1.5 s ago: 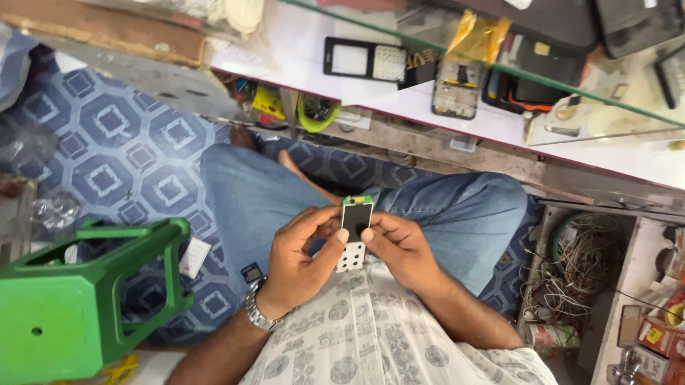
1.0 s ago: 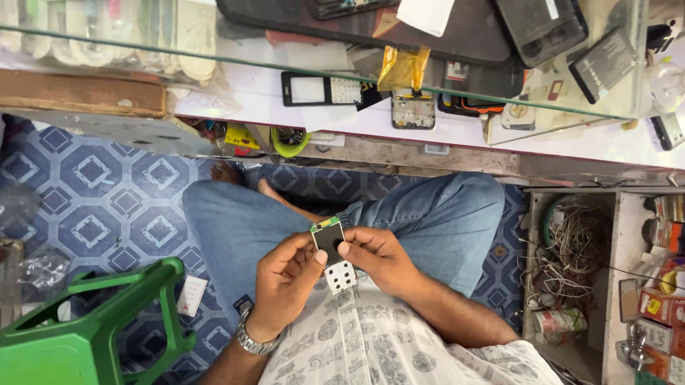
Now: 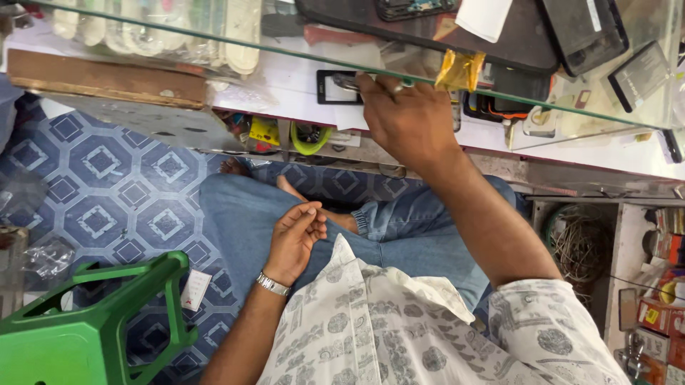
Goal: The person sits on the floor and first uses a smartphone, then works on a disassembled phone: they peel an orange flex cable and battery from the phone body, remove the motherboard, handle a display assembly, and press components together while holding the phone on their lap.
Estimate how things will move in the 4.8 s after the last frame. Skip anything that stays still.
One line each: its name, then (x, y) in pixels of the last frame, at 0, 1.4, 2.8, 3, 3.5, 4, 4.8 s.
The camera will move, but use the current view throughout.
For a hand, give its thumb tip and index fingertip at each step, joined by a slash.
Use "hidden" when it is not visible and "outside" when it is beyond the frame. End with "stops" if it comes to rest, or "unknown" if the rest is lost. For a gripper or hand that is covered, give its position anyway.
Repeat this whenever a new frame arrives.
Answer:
smartphone with exposed battery: (455, 110) (455, 110) (485, 102) (485, 107) (443, 196) (384, 221) (375, 240)
left hand: (310, 211)/(319, 204) (310, 210)/(320, 204) (307, 210)/(317, 203) (308, 209)/(318, 203) (329, 214)/(337, 202) (337, 220)/(337, 190) (359, 239)/(384, 231)
right hand: (371, 98)/(361, 76) (427, 135)/(447, 112) (491, 103)/(506, 93) (490, 114)/(504, 105) (456, 213)/(475, 208) (464, 227)/(434, 193) (408, 227)/(395, 209)

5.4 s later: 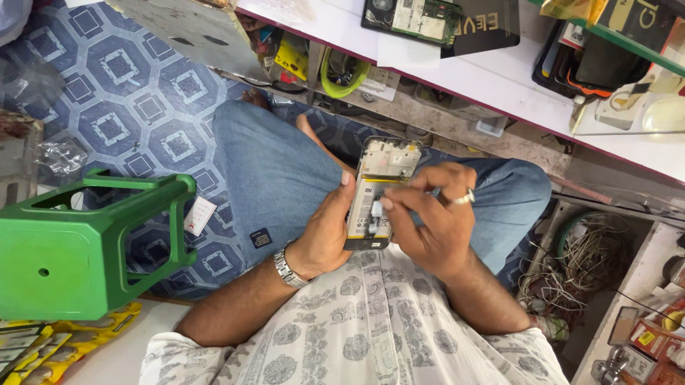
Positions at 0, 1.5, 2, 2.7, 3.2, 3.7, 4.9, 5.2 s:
smartphone with exposed battery: (381, 194) (364, 180) (360, 177) (365, 184) (368, 186) (375, 194) (388, 193) (389, 193)
left hand: (344, 172)/(392, 184) (301, 170)/(366, 136) (299, 175)/(317, 125) (316, 166)/(373, 142) (336, 177)/(314, 125) (341, 182)/(389, 181) (357, 190)/(372, 169) (355, 188)/(374, 168)
right hand: (390, 199)/(394, 194) (372, 232)/(396, 197) (380, 234)/(385, 217) (395, 238)/(400, 234) (355, 250)/(366, 201) (362, 229)/(380, 182) (424, 196)/(398, 178) (426, 194)/(397, 177)

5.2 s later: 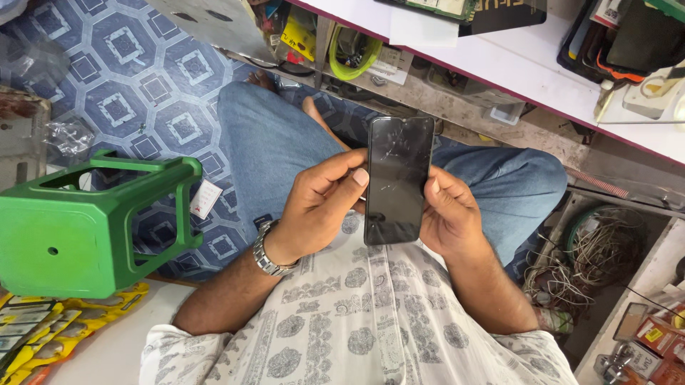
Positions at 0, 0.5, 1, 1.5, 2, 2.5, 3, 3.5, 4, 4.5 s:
smartphone with exposed battery: (397, 181) (399, 180) (397, 177) (396, 178) (352, 181) (361, 183) (363, 196) stops
left hand: (362, 175)/(382, 155) (363, 178)/(383, 158) (363, 173)/(379, 152) (362, 170)/(379, 151) (328, 141)/(383, 136) (310, 138)/(381, 135) (322, 157)/(356, 128) (317, 164)/(379, 140) (316, 158)/(385, 148) (314, 154)/(389, 150)
right hand: (436, 184)/(406, 164) (436, 190)/(406, 170) (434, 186)/(405, 165) (434, 185)/(405, 166) (357, 219)/(365, 171) (382, 206)/(392, 183) (392, 190)/(396, 169) (392, 181)/(407, 164) (402, 180)/(400, 156) (403, 180)/(399, 156)

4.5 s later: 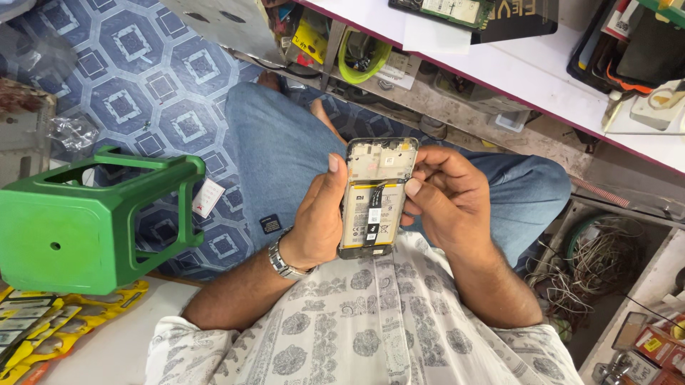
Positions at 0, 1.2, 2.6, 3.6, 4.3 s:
smartphone with exposed battery: (376, 198) (362, 174) (366, 170) (362, 169) (375, 186)
left hand: (328, 156)/(400, 154) (307, 131)/(379, 122) (310, 128)/(382, 116) (307, 127)/(379, 113) (341, 148)/(387, 144)
right hand: (413, 183)/(410, 160) (371, 215)/(386, 145) (376, 239)/(357, 191) (371, 237)/(359, 192) (374, 199)/(384, 171)

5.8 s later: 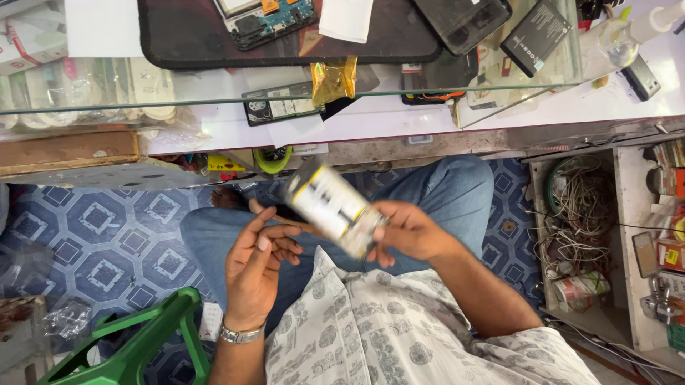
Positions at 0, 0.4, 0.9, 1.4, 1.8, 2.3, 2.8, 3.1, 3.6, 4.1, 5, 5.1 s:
keypad phone circuit board: (284, 106) (284, 106) (284, 106) (284, 106) (284, 106) (284, 106) (284, 106) (284, 106) (291, 100) (294, 99) (300, 93) (302, 97)
smartphone with exposed battery: (335, 209) (380, 99) (349, 104) stops
left hand: (263, 238)/(273, 210) (280, 250)/(290, 229) (272, 242)/(291, 248) (252, 252)/(291, 201) (295, 223)/(277, 190) (272, 194)/(267, 175) (262, 194)/(262, 176) (262, 194)/(262, 176) (260, 194)/(266, 177) stops
right hand: (375, 231)/(359, 225) (399, 124)/(387, 123) (387, 182)/(369, 189) (304, 215)/(289, 186) (330, 206)/(279, 218) (336, 149)/(333, 138) (303, 91)/(310, 81) (309, 80)/(319, 76) (305, 67)/(311, 78) (299, 65)/(295, 76) (307, 64)/(307, 63) (313, 71)/(311, 65)

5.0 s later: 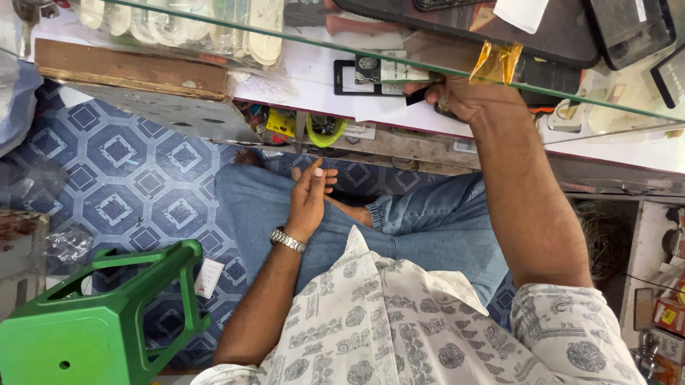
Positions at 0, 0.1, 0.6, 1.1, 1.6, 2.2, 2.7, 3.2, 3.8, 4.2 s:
keypad phone circuit board: (396, 72) (398, 76) (379, 215) (379, 246) (382, 268) (375, 274) (374, 293) (375, 291) stops
left hand: (322, 161)/(327, 147) (322, 162)/(327, 149) (369, 255)/(368, 220) (374, 270)/(375, 228) (373, 293)/(388, 253) (354, 289)/(365, 220) (340, 315)/(360, 239) (341, 314)/(362, 236) (344, 319)/(367, 239) (346, 315)/(370, 236)
right hand: (416, 43)/(413, 43) (422, 52)/(420, 45) (402, 203)/(398, 193) (408, 237)/(401, 221) (396, 267)/(388, 273) (405, 275)/(385, 277) (416, 274)/(396, 270) (415, 269)/(397, 264) stops

